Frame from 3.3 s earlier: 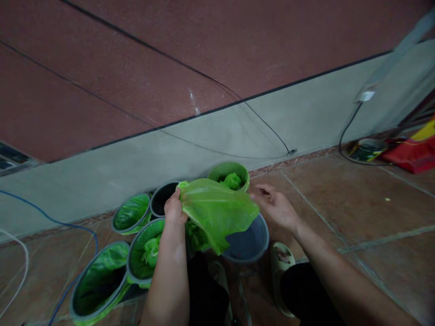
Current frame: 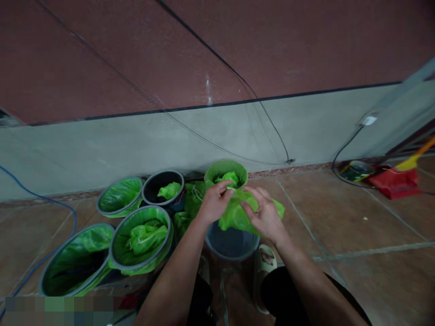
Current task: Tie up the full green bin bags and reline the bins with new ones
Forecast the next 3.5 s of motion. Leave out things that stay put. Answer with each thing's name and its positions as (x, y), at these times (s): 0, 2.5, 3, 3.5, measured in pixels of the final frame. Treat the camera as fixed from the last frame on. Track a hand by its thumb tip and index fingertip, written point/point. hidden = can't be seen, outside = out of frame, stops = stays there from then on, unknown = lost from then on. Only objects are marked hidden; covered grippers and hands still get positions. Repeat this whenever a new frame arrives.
green plastic bin bag: (243, 211) (257, 224) (254, 223) (238, 224)
left hand: (233, 192)/(235, 184) (209, 206)/(209, 211) (197, 194)/(194, 196) (182, 188)/(184, 187)

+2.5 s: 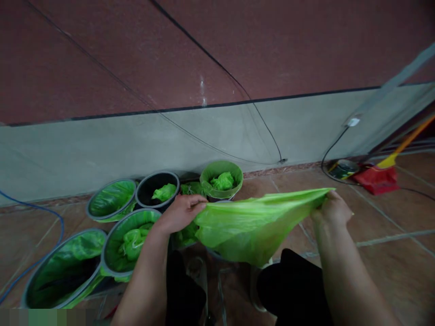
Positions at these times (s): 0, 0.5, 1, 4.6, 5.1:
green plastic bin bag: (255, 223) (251, 222) (236, 224) (230, 237) (241, 245)
left hand: (207, 206)/(207, 212) (194, 195)/(191, 197) (179, 190)/(180, 188) (209, 240)/(207, 240) (219, 242)/(222, 241)

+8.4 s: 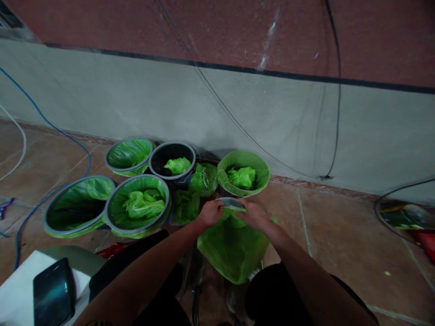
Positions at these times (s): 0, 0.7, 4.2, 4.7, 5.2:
left hand: (222, 208)/(226, 210) (219, 207)/(221, 208) (208, 205)/(208, 208) (215, 205)/(214, 206) (204, 203)/(206, 204)
right hand: (238, 212)/(236, 204) (245, 209)/(243, 200) (247, 213)/(246, 217) (232, 215)/(230, 203) (247, 208)/(246, 208)

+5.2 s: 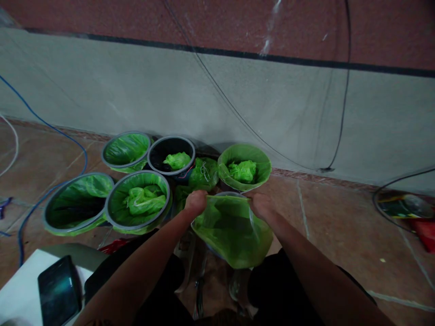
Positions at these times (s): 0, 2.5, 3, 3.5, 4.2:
green plastic bin bag: (233, 231) (228, 219) stops
left hand: (205, 198)/(207, 199) (253, 227)/(255, 228) (265, 244)/(266, 238) unknown
right hand: (249, 202)/(247, 202) (263, 229)/(260, 230) (272, 228)/(265, 228) (266, 229)/(262, 229) (266, 236)/(263, 236)

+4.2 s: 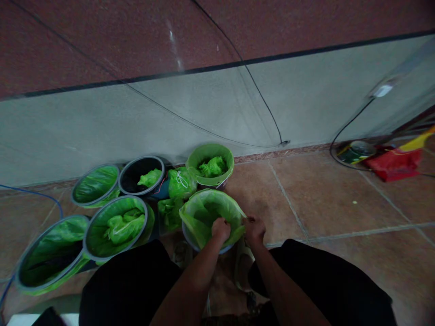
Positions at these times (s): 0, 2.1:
left hand: (226, 224)/(228, 225) (189, 241)/(190, 252)
right hand: (245, 219)/(243, 220) (230, 244)/(233, 249)

